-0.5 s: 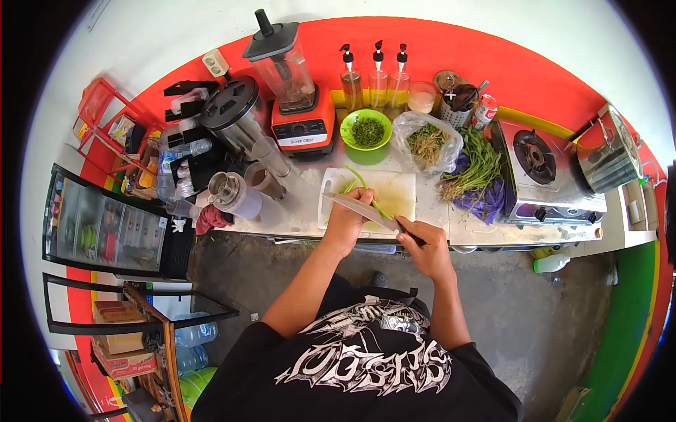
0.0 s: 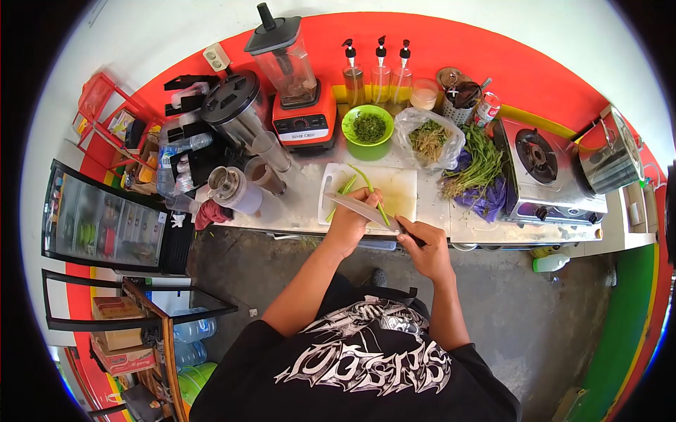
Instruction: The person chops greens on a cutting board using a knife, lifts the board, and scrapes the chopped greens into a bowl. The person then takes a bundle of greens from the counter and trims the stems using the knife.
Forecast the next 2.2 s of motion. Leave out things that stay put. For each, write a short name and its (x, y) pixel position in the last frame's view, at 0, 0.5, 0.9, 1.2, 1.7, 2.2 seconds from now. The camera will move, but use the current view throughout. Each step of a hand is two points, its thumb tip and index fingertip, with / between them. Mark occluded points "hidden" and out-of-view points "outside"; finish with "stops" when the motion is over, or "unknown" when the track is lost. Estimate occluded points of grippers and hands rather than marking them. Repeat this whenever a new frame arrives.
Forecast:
long green vegetable stem: (378, 203) (378, 210) (378, 211) (383, 215) stops
left hand: (375, 189)/(380, 201) (374, 197)/(379, 206) (374, 199)/(376, 210) (379, 203)/(381, 213) (375, 201)/(378, 210) (372, 198)/(376, 206)

